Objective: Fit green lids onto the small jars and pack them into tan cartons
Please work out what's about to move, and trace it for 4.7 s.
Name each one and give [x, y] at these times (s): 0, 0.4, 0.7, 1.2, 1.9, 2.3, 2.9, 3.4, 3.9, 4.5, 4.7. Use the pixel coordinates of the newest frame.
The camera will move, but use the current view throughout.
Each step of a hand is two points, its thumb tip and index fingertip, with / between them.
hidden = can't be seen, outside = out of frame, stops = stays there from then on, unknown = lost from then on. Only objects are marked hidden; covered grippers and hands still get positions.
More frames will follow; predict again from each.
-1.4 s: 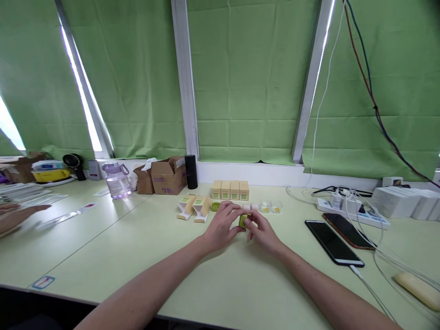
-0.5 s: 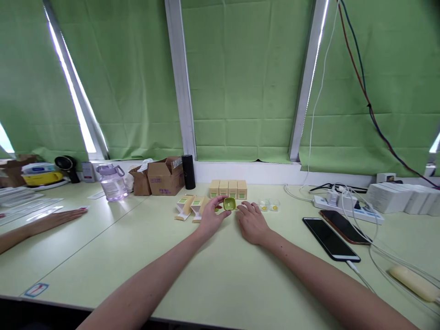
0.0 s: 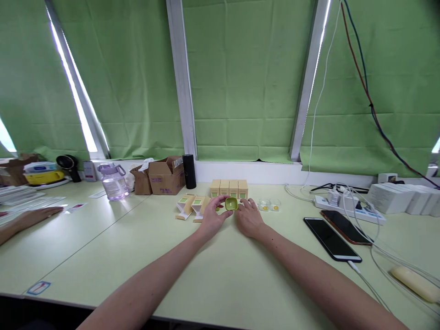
green square lid: [231, 204] [231, 204] [232, 205] [236, 208] [237, 210] [238, 212] [241, 214] [242, 217] stops
left hand: [232, 211]/[229, 197] [231, 211]/[229, 197] [232, 212]/[231, 199] [235, 217]/[234, 203] [237, 219]/[236, 205] [238, 220]/[237, 206] [241, 222]/[241, 209] [242, 224]/[243, 210] stops
right hand: [241, 217]/[236, 215] [246, 228]/[239, 228] [246, 230]/[237, 231] [249, 208]/[245, 208] [251, 207]/[250, 210] [247, 213]/[248, 209] [248, 215]/[244, 213] [249, 217]/[244, 216] [249, 217]/[244, 217] stops

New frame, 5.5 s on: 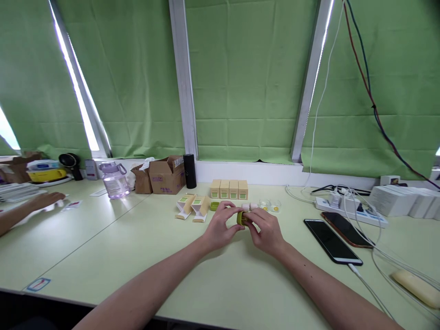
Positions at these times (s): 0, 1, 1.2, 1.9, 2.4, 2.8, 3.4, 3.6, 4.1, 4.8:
left hand: [243, 226]/[245, 210] [238, 213]/[239, 213] [240, 212]/[240, 214] [239, 212]/[238, 217] [239, 212]/[238, 218] [239, 212]/[238, 217] [239, 211]/[237, 217] [239, 211]/[237, 216] [239, 211]/[236, 215] [233, 211]/[233, 209]
right hand: [249, 221]/[242, 218] [249, 220]/[244, 207] [249, 221]/[242, 208] [248, 221]/[242, 208] [248, 221]/[242, 209] [248, 221]/[242, 208] [248, 220]/[242, 208] [249, 221]/[242, 208] [249, 220]/[243, 207] [250, 219]/[244, 204]

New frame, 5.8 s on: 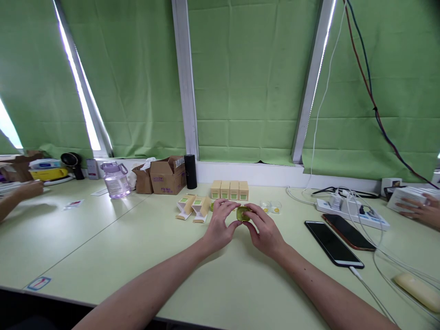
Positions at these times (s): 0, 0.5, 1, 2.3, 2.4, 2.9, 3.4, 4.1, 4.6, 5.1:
small cream loop tab: hidden hidden hidden hidden hidden [241, 218] [241, 220] [243, 214] [243, 209] [238, 212]
left hand: [240, 220]/[242, 206] [238, 219]/[242, 208] [238, 219]/[242, 207] [239, 218]/[242, 206] [239, 218]/[242, 205] [236, 212]/[237, 207] [236, 209]/[237, 211] [235, 210]/[237, 216] [238, 221]/[239, 206] [240, 223]/[243, 208]
right hand: [249, 222]/[241, 214] [248, 221]/[240, 214] [248, 220]/[240, 214] [248, 220]/[239, 213] [248, 221]/[241, 210] [249, 222]/[245, 206] [250, 221]/[243, 207] [248, 221]/[243, 205] stops

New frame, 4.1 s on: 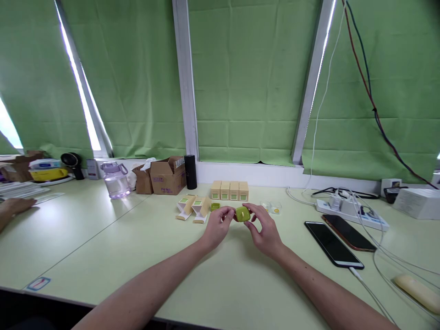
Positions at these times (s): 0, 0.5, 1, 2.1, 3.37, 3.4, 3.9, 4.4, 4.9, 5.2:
green square lid: [242, 214] [244, 214] [244, 218] [235, 206] [234, 205] [233, 205] [233, 206] [233, 206] [235, 208] [237, 211]
left hand: [235, 211]/[237, 217] [238, 221]/[239, 206] [240, 223]/[243, 209] [235, 210]/[233, 199] [234, 210]/[232, 198] [234, 210]/[232, 199] [232, 208]/[231, 199] [233, 209]/[232, 200] [235, 210]/[234, 203] [238, 211]/[236, 205]
right hand: [248, 221]/[243, 206] [248, 219]/[244, 205] [246, 219]/[246, 205] [259, 216]/[254, 208] [253, 202]/[250, 202] [254, 203]/[250, 203] [253, 209]/[251, 206] [247, 219]/[247, 213] [249, 212]/[248, 206] [247, 211]/[247, 208]

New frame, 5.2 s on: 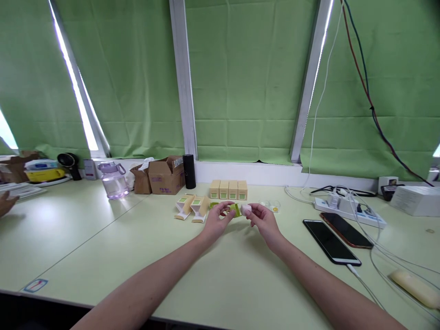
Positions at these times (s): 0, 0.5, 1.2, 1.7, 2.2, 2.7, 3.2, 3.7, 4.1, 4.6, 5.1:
left hand: [236, 210]/[234, 204] [239, 213]/[237, 207] [241, 215]/[237, 211] [241, 215]/[237, 212] [240, 220]/[241, 204] [239, 217]/[239, 201] [242, 215]/[244, 206] [243, 212]/[242, 206] [243, 212]/[240, 205] [246, 218]/[243, 204] [245, 215]/[244, 207]
right hand: [245, 210]/[245, 207] [242, 211]/[242, 210] [242, 211]/[241, 212] [242, 212]/[240, 209] [246, 208]/[245, 208] [242, 213]/[243, 214] [242, 221]/[239, 211] [243, 219]/[237, 210] [243, 219]/[236, 210] [246, 220]/[238, 207] [244, 219]/[236, 211]

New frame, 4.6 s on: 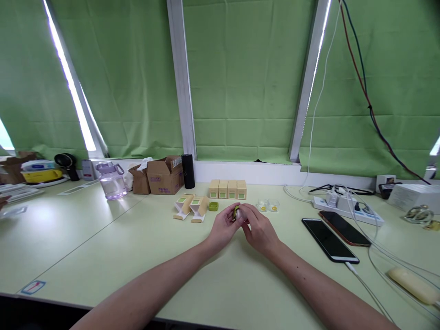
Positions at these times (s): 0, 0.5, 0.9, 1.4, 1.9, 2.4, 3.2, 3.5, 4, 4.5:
left hand: [245, 218]/[242, 204] [244, 215]/[243, 207] [245, 215]/[243, 206] [244, 214]/[242, 206] [244, 214]/[241, 205] [242, 212]/[238, 203] [230, 214]/[234, 202] [235, 218]/[242, 204] [236, 216]/[238, 203] [235, 206]/[235, 207]
right hand: [245, 219]/[237, 207] [243, 219]/[235, 210] [243, 219]/[236, 211] [243, 218]/[236, 211] [243, 219]/[236, 207] [242, 219]/[239, 208] [247, 206]/[245, 206] [246, 207]/[245, 208] [250, 206]/[245, 213] [253, 206]/[252, 207]

